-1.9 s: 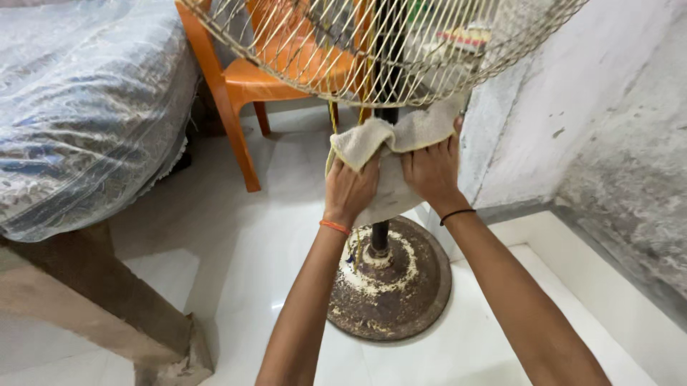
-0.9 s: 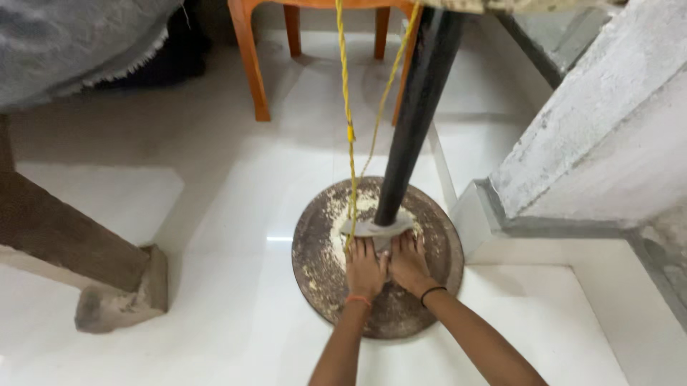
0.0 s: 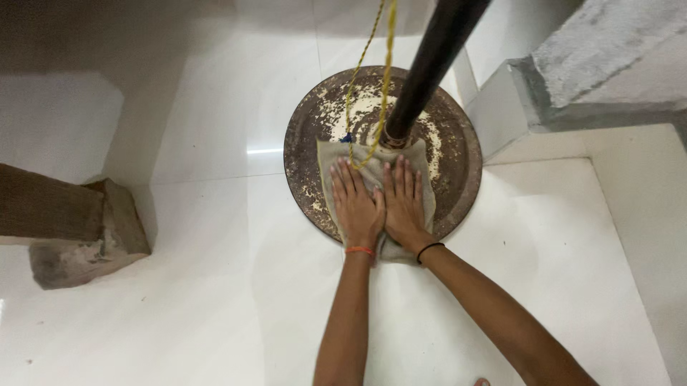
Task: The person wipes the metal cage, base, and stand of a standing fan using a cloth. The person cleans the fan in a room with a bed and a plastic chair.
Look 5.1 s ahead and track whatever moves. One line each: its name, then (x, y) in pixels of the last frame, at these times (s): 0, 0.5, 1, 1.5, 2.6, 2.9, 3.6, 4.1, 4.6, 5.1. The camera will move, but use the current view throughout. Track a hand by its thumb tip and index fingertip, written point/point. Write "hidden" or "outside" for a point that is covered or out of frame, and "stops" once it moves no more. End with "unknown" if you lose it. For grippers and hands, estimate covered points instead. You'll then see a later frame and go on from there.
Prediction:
beige cleaning cloth: (377, 195) (393, 212) (448, 199) (440, 209) (341, 209) (345, 210) (389, 223) (352, 173) (354, 183) (442, 201)
left hand: (376, 187)/(346, 163) (392, 201)/(370, 176) (456, 201)/(448, 174) (449, 206)/(445, 179) (334, 203)/(313, 182) (334, 205)/(316, 186) (389, 222)/(378, 204) (343, 161)/(331, 144) (345, 172)/(325, 154) (444, 205)/(437, 176)
right hand: (375, 193)/(389, 162) (392, 215)/(399, 187) (457, 185)/(460, 161) (450, 201)/(464, 180) (341, 207)/(338, 182) (341, 209)/(339, 184) (396, 228)/(391, 203) (349, 163)/(351, 143) (350, 178)/(349, 157) (443, 195)/(445, 168)

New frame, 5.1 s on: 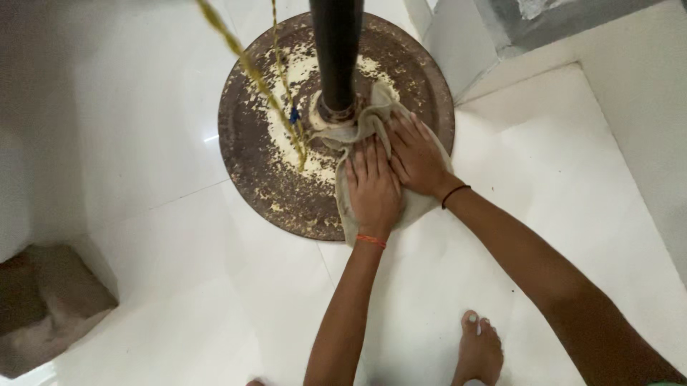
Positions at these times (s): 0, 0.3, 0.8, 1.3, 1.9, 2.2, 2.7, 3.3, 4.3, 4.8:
beige cleaning cloth: (386, 163) (397, 131) (394, 148) (302, 172) (253, 116) (250, 130) (312, 215) (375, 117) (292, 169) (260, 135)
left hand: (390, 168)/(374, 138) (403, 127)/(387, 96) (402, 151)/(393, 122) (285, 149)/(269, 134) (235, 90)/(228, 72) (233, 111)/(220, 94) (305, 199)/(279, 184) (383, 125)/(369, 95) (279, 140)/(267, 125) (235, 102)/(229, 95)
right hand: (388, 155)/(384, 123) (399, 114)/(392, 81) (407, 142)/(415, 112) (303, 165)/(296, 140) (227, 93)/(235, 63) (231, 114)/(226, 97) (308, 203)/(297, 178) (379, 89)/(373, 58) (293, 166)/(284, 133) (253, 131)/(248, 97)

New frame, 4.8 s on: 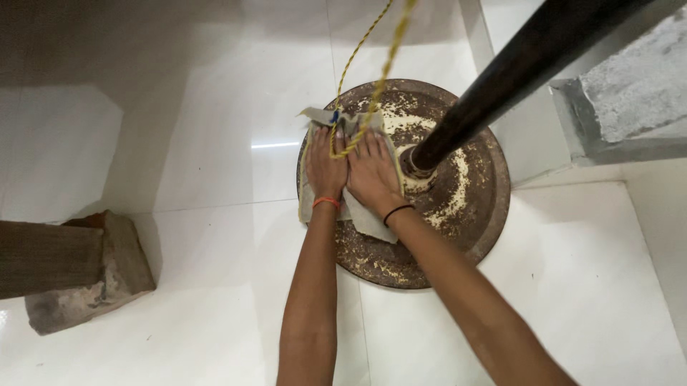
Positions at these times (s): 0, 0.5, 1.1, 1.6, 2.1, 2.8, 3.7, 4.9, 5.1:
beige cleaning cloth: (348, 174) (398, 245) (465, 212) (437, 259) (448, 235) (457, 253) (483, 201) (385, 194) (367, 184)
left hand: (338, 139)/(327, 130) (407, 218)/(375, 196) (483, 207)/(453, 188) (441, 250)/(422, 222) (447, 225)/(422, 201) (460, 256)/(452, 226) (499, 200)/(496, 172) (379, 170)/(376, 158) (356, 153)/(350, 141)
right hand: (346, 170)/(350, 138) (404, 244)/(402, 217) (472, 197)/(470, 176) (443, 254)/(463, 227) (449, 201)/(467, 168) (471, 228)/(486, 202) (504, 178)/(511, 154) (389, 186)/(390, 156) (373, 167)/(375, 139)

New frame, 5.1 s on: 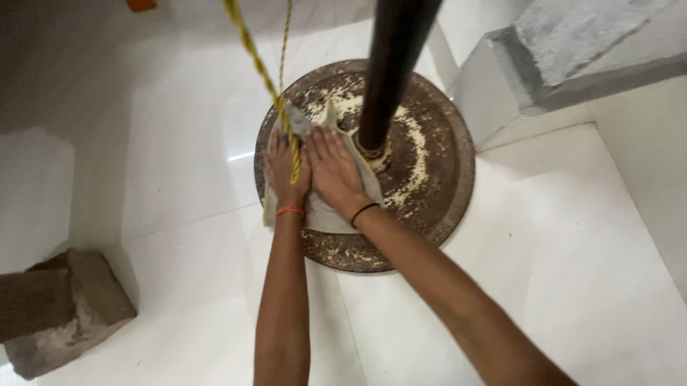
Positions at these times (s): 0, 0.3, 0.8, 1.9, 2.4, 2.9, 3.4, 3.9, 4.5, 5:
beige cleaning cloth: (320, 174) (328, 210) (399, 214) (416, 219) (349, 195) (313, 170) (352, 233) (428, 181) (431, 174) (338, 205)
left hand: (303, 146)/(298, 135) (312, 183)/(300, 171) (405, 213)/(384, 187) (418, 208)/(406, 185) (340, 172)/(326, 152) (297, 143)/(283, 128) (348, 213)/(321, 193) (441, 178)/(424, 149) (437, 169)/(425, 140) (328, 184)/(316, 168)
right hand: (316, 157)/(312, 128) (331, 208)/(317, 180) (395, 196)/(397, 160) (422, 204)/(428, 177) (349, 186)/(340, 156) (307, 155)/(304, 130) (353, 221)/(344, 192) (429, 147)/(423, 120) (444, 151)/(453, 123) (342, 194)/(333, 165)

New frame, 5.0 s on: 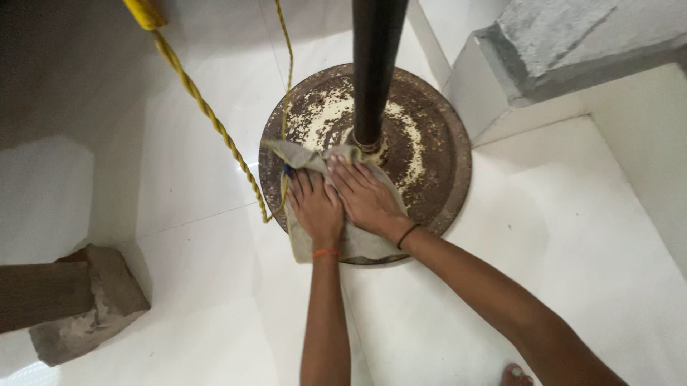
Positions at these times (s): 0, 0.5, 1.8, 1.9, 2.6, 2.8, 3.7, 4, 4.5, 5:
beige cleaning cloth: (338, 204) (305, 139) (421, 189) (417, 171) (411, 170) (410, 211) (382, 220) (372, 188) (397, 58) (408, 18)
left hand: (328, 185)/(317, 170) (293, 123)/(290, 108) (429, 206)/(417, 176) (423, 183)/(412, 157) (419, 178)/(405, 151) (414, 219)/(405, 189) (380, 212)/(354, 190) (372, 163)/(352, 143) (400, 50)/outside outside
right hand: (341, 193)/(332, 166) (302, 124)/(317, 94) (427, 164)/(429, 137) (422, 140)/(418, 117) (422, 141)/(420, 119) (424, 199)/(431, 170) (394, 212)/(411, 185) (381, 166)/(392, 138) (405, 53)/outside outside

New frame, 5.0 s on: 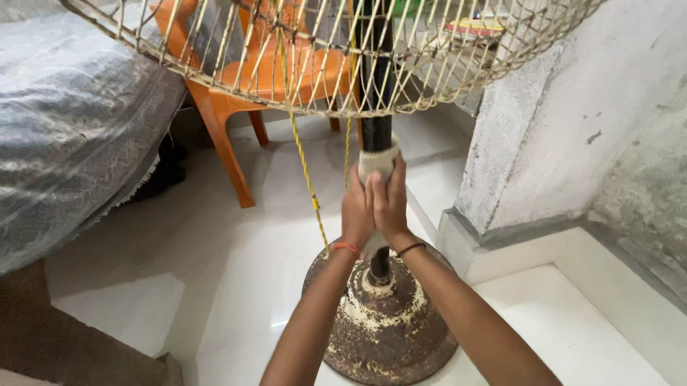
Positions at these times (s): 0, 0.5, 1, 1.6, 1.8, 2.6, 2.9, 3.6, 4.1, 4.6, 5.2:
beige cleaning cloth: (377, 180) (369, 143) (377, 198) (378, 190) (360, 144) (382, 155) (371, 177) (381, 140) (380, 137) (379, 176) (377, 195)
left hand: (371, 173)/(361, 159) (362, 123)/(356, 111) (374, 177)/(352, 165) (379, 165)/(354, 157) (378, 112)/(348, 94) (380, 98)/(364, 86) (384, 170)/(351, 149) (388, 142)/(365, 127) (388, 122)/(366, 97) (371, 168)/(363, 151) (375, 204)/(357, 177)
right hand: (374, 171)/(391, 144) (377, 119)/(380, 103) (383, 169)/(388, 156) (382, 159)/(385, 137) (398, 146)/(397, 115) (391, 116)/(389, 90) (362, 194)/(379, 168) (374, 169)/(390, 140) (365, 151)/(378, 117) (369, 168)/(372, 138) (366, 195)/(378, 172)

